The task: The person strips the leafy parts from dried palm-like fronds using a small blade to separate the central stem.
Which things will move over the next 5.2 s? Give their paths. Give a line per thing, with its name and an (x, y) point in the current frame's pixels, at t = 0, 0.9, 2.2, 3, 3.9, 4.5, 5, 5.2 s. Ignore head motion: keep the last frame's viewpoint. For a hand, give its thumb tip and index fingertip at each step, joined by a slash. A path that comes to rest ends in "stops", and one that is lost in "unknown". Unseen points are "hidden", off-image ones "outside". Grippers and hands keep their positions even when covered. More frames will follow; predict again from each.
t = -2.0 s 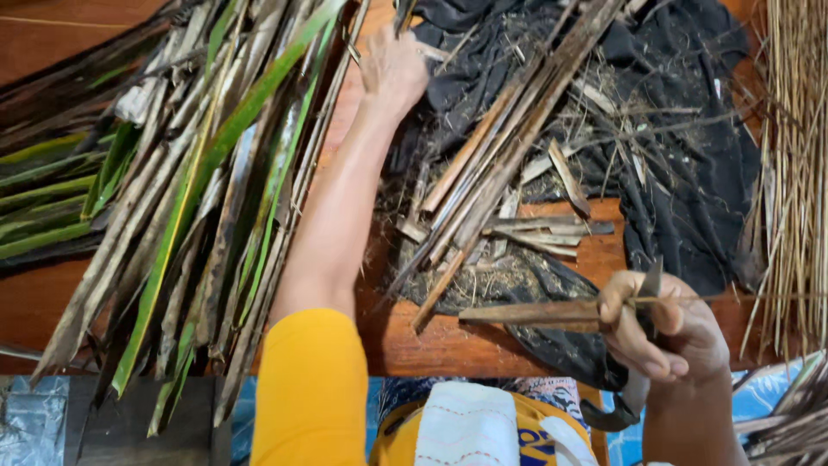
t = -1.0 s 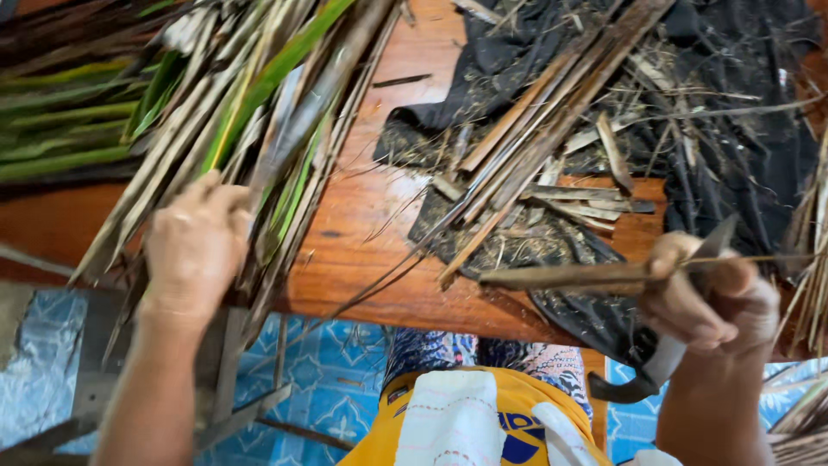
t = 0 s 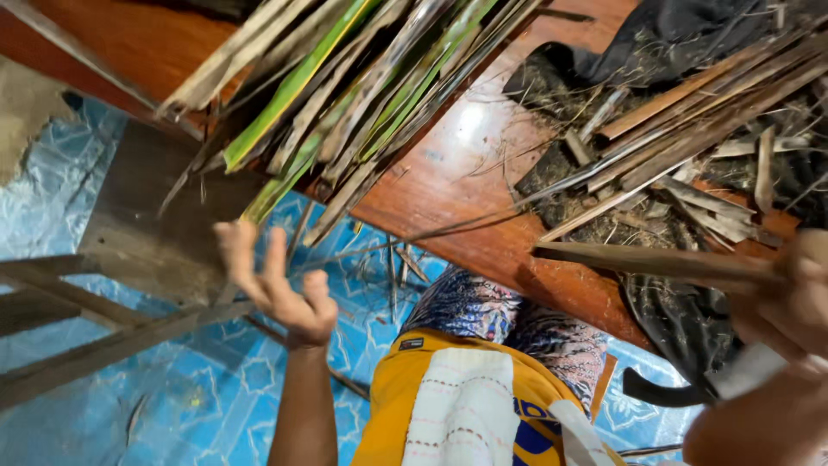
curved knife with dark handle: (744, 373) outside outside (771, 208) (673, 153) (648, 126) (649, 123) (642, 126)
dried brown frond with thin central stem: (737, 272) outside outside (708, 44) (701, 95) (667, 68) (667, 67) (660, 69)
left hand: (315, 275)/(279, 229) (498, 149)/(511, 149) (675, 171)/(670, 158) (677, 73)/(693, 70) (695, 168)/(692, 158) (671, 130)/(660, 132) (675, 124)/(661, 130) (662, 129)/(655, 129)
right hand: outside/(805, 269) outside outside outside outside outside outside outside

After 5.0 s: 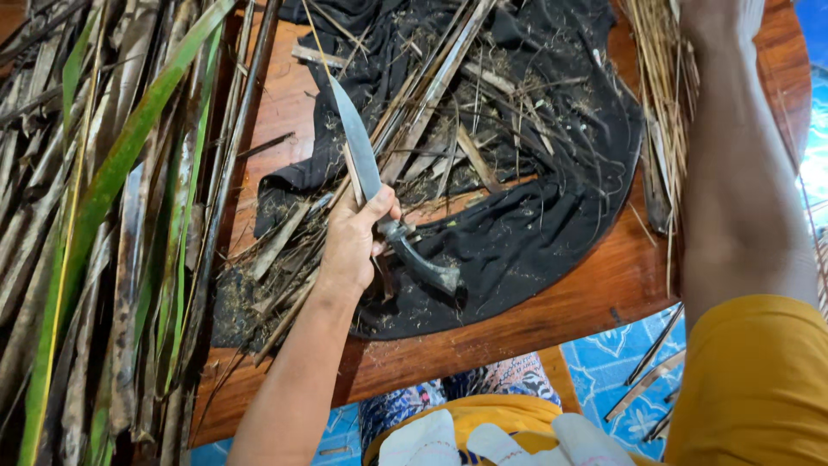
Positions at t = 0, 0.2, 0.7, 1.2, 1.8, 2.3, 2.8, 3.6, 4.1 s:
curved knife with dark handle: (375, 197) (375, 199) (374, 195) (373, 192) (371, 194) (372, 193) (372, 197) (397, 193) (549, 107)
dried brown frond with thin central stem: (349, 155) (349, 156) (348, 150) (345, 149) (342, 150) (345, 150) (346, 153) (376, 158) (342, 172)
short pale leaf scrap: (682, 17) (679, 11) (545, 21) hidden hidden hidden hidden hidden hidden
left hand: (392, 186)/(389, 194) (390, 191)/(386, 194) (390, 185)/(387, 188) (388, 185)/(386, 189) (386, 183)/(384, 185) (388, 183)/(385, 186) (391, 187)/(383, 189) (418, 201)/(411, 196) (315, 178)/(365, 154)
right hand: (644, 16)/(661, 4) (701, 35)/(699, 36) (579, 23)/(586, 9) outside (796, 244)/(792, 205) outside outside (393, 166)/(392, 161) (562, 66)/(552, 63)

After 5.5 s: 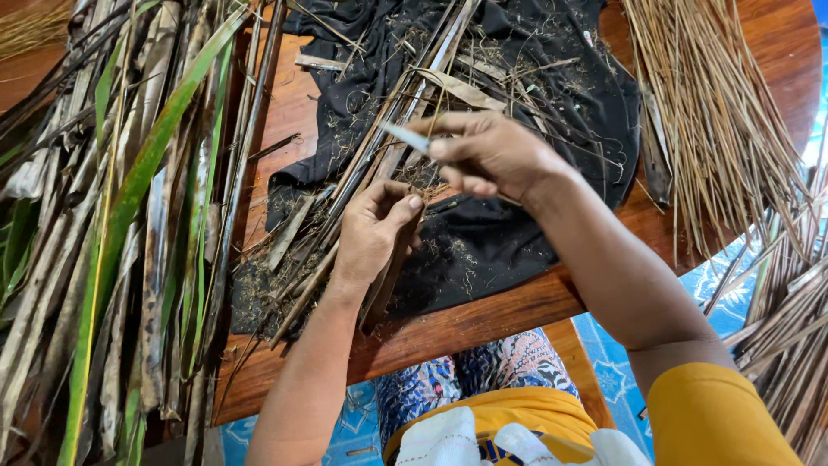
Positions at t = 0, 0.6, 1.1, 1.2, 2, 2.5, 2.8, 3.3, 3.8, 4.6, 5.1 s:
curved knife with dark handle: (453, 158) (462, 151) (445, 184) (456, 160) (473, 134) (433, 191) (448, 171) (491, 134) (499, 119) (436, 209) (435, 207)
dried brown frond with thin central stem: (401, 214) (248, 182) (363, 189) (375, 184) (381, 165) (379, 177) (379, 172) (364, 192) (326, 197) (377, 178) (374, 180)
left hand: (419, 200)/(418, 198) (219, 186)/(208, 177) (384, 191)/(355, 198) (393, 198)/(363, 196) (375, 186)/(377, 182) (372, 182)/(374, 182) (375, 188)/(376, 192) (350, 197)/(353, 203) (316, 193)/(316, 199) (370, 188)/(375, 185) (371, 189)/(369, 181)
right hand: (439, 140)/(416, 127) (444, 131)/(430, 118) (430, 170)/(420, 185) (444, 149)/(433, 165) (457, 103)/(457, 115) (408, 178)/(389, 164) (426, 147)/(419, 143) (470, 100)/(474, 71) (492, 90)/(471, 86) (396, 190)/(376, 174) (397, 189)/(372, 174)

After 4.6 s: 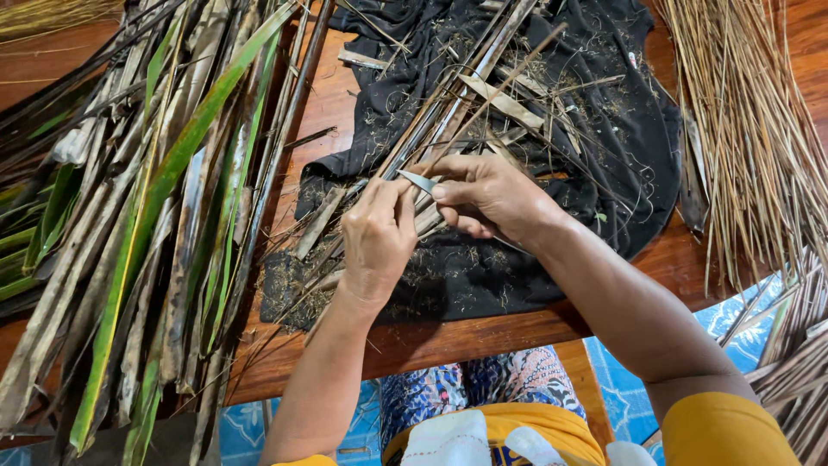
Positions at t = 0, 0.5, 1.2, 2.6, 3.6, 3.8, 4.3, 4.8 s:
curved knife with dark handle: (472, 215) (472, 213) (474, 208) (466, 215) (482, 197) (510, 175) (523, 172) (463, 227)
dried brown frond with thin central stem: (417, 179) (414, 180) (423, 179) (392, 178) (414, 177) (413, 177) (413, 184) (402, 182)
left hand: (408, 188)/(413, 186) (409, 189)/(408, 181) (416, 186)/(417, 185) (384, 189)/(394, 187) (407, 195)/(411, 189) (407, 194)/(410, 189) (406, 196)/(409, 193) (395, 190)/(403, 187)
right hand: (435, 192)/(416, 175) (437, 191)/(413, 174) (440, 180)/(430, 174) (431, 185)/(414, 168) (450, 155)/(439, 157) (478, 127)/(474, 135) (492, 114)/(486, 112) (426, 191)/(406, 171)

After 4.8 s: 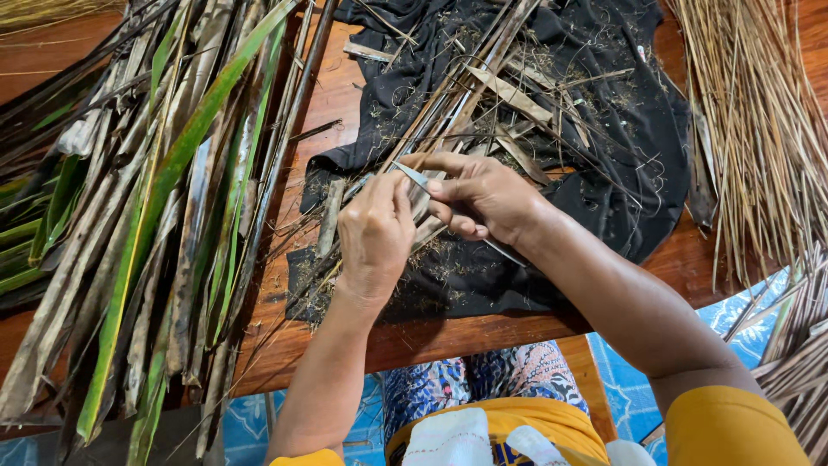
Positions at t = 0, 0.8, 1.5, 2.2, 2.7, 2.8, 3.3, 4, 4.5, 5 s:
curved knife with dark handle: (468, 220) (527, 167) (527, 163) (466, 246) (527, 183) (519, 183) (499, 221) (535, 165) (466, 245) (502, 220)
dried brown frond with thin central stem: (408, 175) (406, 178) (420, 184) (383, 185) (392, 219) (388, 222) (370, 235) (394, 257) (397, 227) (375, 244)
left hand: (401, 183)/(408, 180) (393, 188)/(402, 196) (406, 197)/(412, 205) (381, 200)/(395, 207) (377, 241)/(390, 246) (370, 244)/(383, 249) (355, 256)/(368, 259) (379, 272)/(391, 275) (386, 248)/(401, 252) (367, 269)/(385, 273)
right hand: (432, 184)/(412, 164) (500, 104)/(486, 104) (512, 97)/(507, 100) (411, 203)/(390, 188) (493, 111)/(478, 114) (490, 114)/(474, 114) (441, 186)/(428, 184) (499, 103)/(476, 97) (407, 209)/(394, 207) (449, 159)/(429, 149)

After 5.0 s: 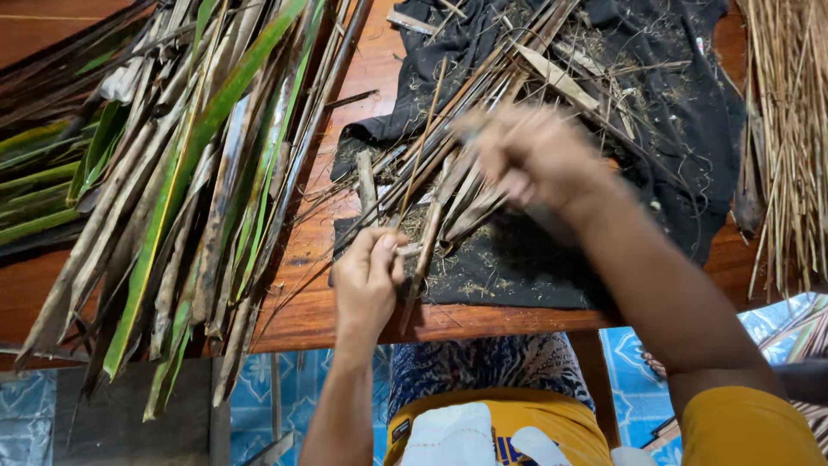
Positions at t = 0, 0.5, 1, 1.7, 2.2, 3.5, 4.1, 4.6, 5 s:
curved knife with dark handle: (537, 201) (532, 188) (510, 222) (569, 168) (488, 274) (482, 267) (487, 259) (499, 238) (501, 242)
dried brown frond with thin central stem: (404, 214) (430, 228) (411, 219) (427, 227) (421, 212) (417, 212) (414, 216) (407, 252) (374, 241)
left hand: (393, 237)/(411, 244) (415, 253)/(431, 265) (400, 246)/(415, 249) (408, 266)/(419, 273) (404, 266)/(421, 264) (407, 261)/(411, 263) (388, 307)/(395, 306) (369, 360)/(379, 365) (352, 342)/(364, 347)
right hand: (491, 133)/(470, 121) (488, 119)/(479, 131) (466, 154)/(452, 151) (534, 89)/(517, 77) (426, 230)/(412, 244) (423, 222)/(412, 230) (424, 211)/(414, 214) (441, 183)/(418, 188) (450, 172)/(430, 178)

